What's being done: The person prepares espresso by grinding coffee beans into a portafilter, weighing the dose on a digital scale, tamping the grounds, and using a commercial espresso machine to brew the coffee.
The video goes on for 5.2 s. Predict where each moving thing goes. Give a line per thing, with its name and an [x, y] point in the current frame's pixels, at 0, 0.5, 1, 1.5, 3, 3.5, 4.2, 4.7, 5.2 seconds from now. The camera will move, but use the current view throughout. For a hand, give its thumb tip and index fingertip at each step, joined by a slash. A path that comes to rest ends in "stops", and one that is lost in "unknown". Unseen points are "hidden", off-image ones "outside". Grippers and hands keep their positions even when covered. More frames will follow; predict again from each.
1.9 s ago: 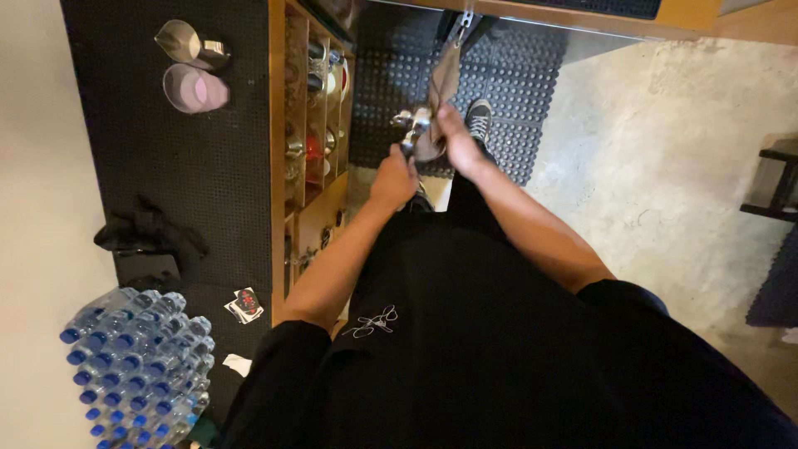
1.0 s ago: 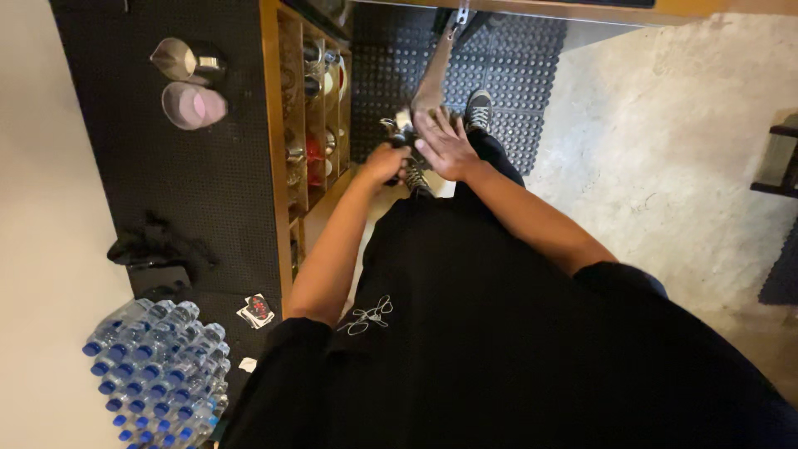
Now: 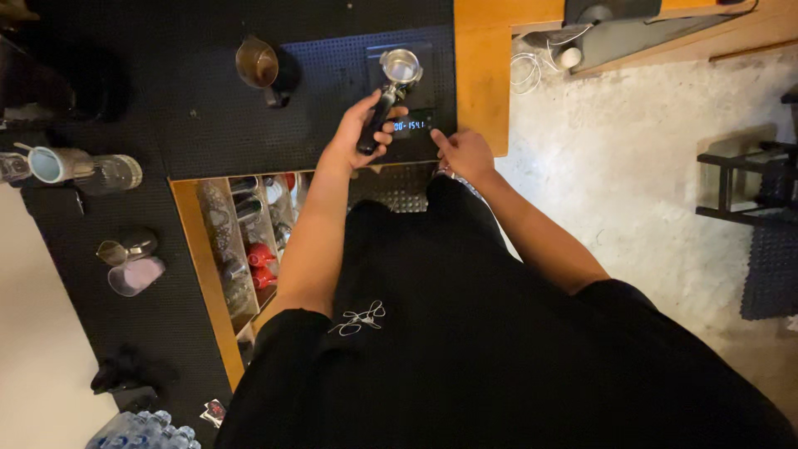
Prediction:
steel portafilter with black handle: [389, 95] [384, 86] [387, 74] outside outside stops
left hand: [376, 90]/[403, 112] [322, 105]/[337, 117] [328, 112]/[337, 98] [428, 40]/[445, 16] [462, 63]/[472, 31] [437, 352]/[416, 341] [453, 374]/[434, 386] [506, 335]/[468, 325] [460, 258]/[435, 244]
right hand: [434, 133]/[444, 161] [446, 111]/[444, 131] [389, 76]/[380, 102] outside [484, 56]/[478, 39] [441, 342]/[417, 324] [462, 390]/[447, 391] [549, 345]/[487, 345] [464, 259]/[440, 253]

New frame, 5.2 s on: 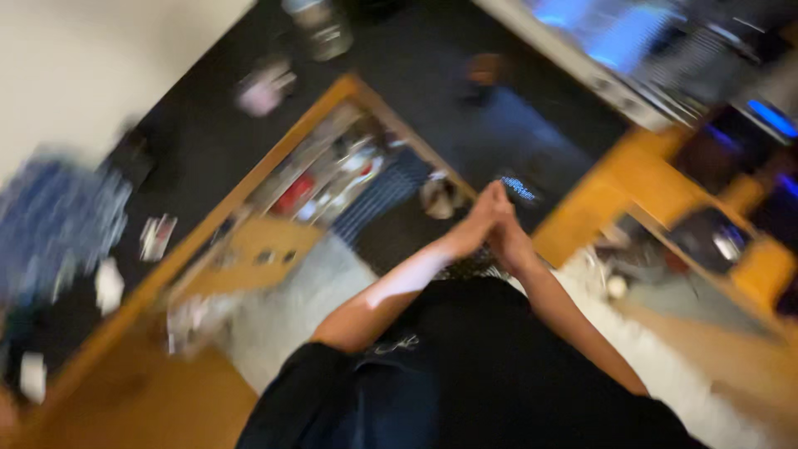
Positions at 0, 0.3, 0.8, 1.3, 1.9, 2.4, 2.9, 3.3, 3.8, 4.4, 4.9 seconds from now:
left hand: [502, 207]/[494, 182] [549, 153]/[563, 142] [617, 116]/[635, 105] [616, 41]/[632, 45] outside [555, 9]/outside [554, 7]/outside [561, 4]/outside outside [561, 5]/outside [561, 7]/outside
right hand: [507, 203]/[490, 189] [587, 157]/[590, 136] [625, 124]/[644, 108] [648, 100]/[661, 88] [655, 79]/[671, 77] [649, 80]/[648, 74] [649, 76]/[648, 69] [652, 82]/[650, 77] outside outside outside

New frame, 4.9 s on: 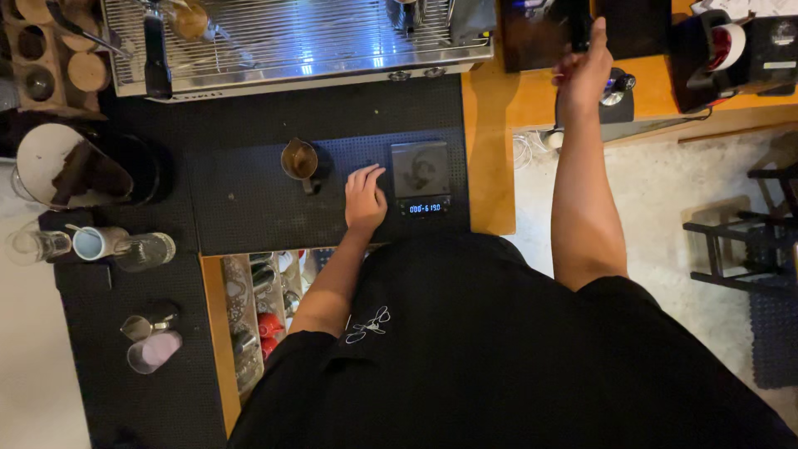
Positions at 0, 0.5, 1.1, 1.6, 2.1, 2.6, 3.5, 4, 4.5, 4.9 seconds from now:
steel portafilter with black handle: [580, 22] [567, 24] [562, 28] [558, 34] [563, 24] [570, 26] [560, 33] [578, 12] [571, 19] [575, 23]
right hand: [594, 26]/[566, 54] [592, 27]/[574, 63] [580, 35]/[553, 58] [586, 31]/[566, 51] [575, 36]/[553, 53] [593, 28]/[562, 56] [588, 34]/[565, 55] [594, 36]/[572, 58] [589, 37]/[570, 59] [587, 37]/[565, 56]

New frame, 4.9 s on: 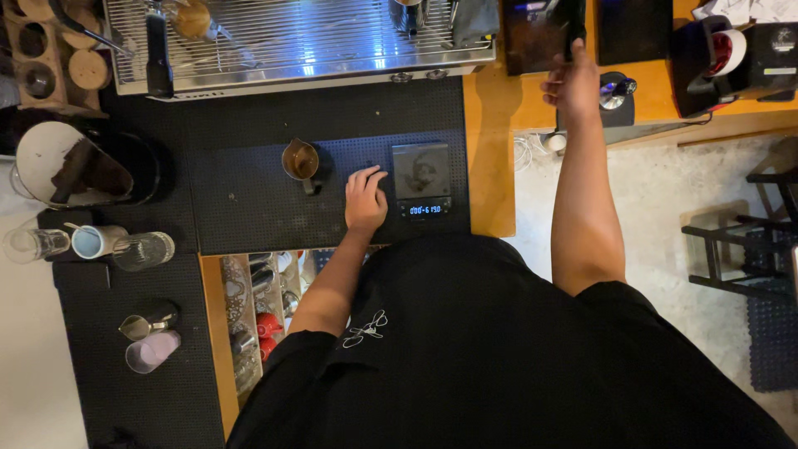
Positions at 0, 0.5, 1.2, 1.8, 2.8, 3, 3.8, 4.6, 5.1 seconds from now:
steel portafilter with black handle: [575, 25] [585, 21] outside outside outside outside [540, 116] [423, 182] [419, 179]
left hand: [378, 192]/[384, 175] [387, 175]/[391, 157] [519, 57]/[518, 38] [529, 22]/[508, 5] [553, 12]/outside [550, 17]/outside [470, 174]/[468, 156] [408, 177]/[388, 140] [408, 173]/[389, 136]
right hand: [587, 39]/[565, 58] [580, 51]/[561, 73] [584, 73]/[571, 85] [587, 78]/[576, 90] [608, 65]/[581, 78] [608, 56]/[582, 65] [544, 135]/[532, 144] [452, 176]/[465, 172] [422, 181]/[442, 172]

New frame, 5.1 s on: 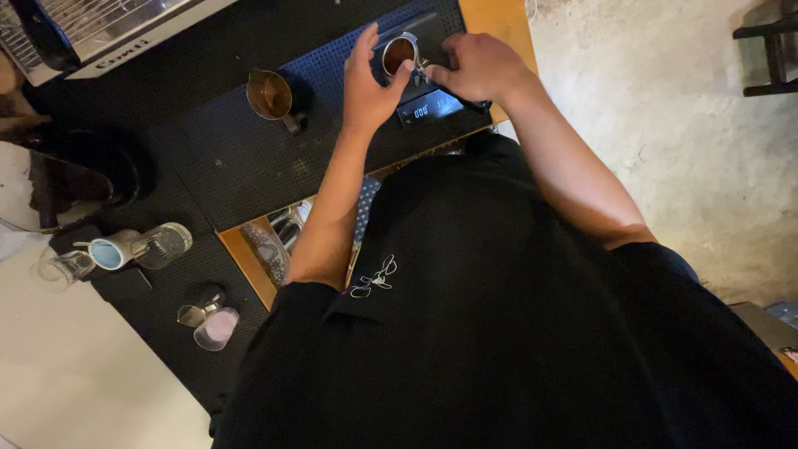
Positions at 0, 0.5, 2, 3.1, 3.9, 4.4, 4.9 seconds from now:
steel portafilter with black handle: [424, 71] [460, 64] [584, 10] [586, 20] [604, 6] [593, 6] outside
left hand: [408, 68]/[372, 26] [461, 56]/[428, 5] outside outside outside outside outside
right hand: [429, 73]/[450, 53] [470, 81]/[475, 93] [585, 25]/[584, 38] [580, 26]/[580, 35] [586, 25]/[588, 26] [582, 24]/[581, 33] [599, 16]/[593, 30]

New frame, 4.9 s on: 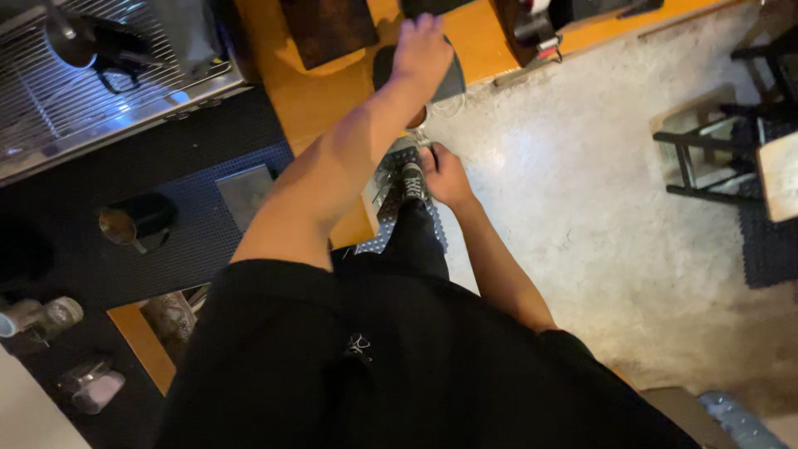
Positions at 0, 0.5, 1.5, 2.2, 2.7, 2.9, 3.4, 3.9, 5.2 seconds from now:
steel portafilter with black handle: [420, 135] [312, 200] outside outside outside outside stops
steel tamper with dark handle: [419, 33] outside stops
black pitcher with steel interior: [97, 45] [97, 45] [97, 45] [97, 45] [97, 45] [97, 45] outside outside outside
left hand: [441, 55]/[447, 44] [321, 212]/[292, 159] [85, 248]/[89, 237] outside outside outside [68, 172]/[70, 163] [67, 167]/[69, 158] [151, 197]/[126, 178]
right hand: [424, 149]/[428, 155] [343, 210]/[343, 201] outside outside outside [66, 59]/[49, 20] outside [39, 22]/outside [207, 143]/[200, 130]

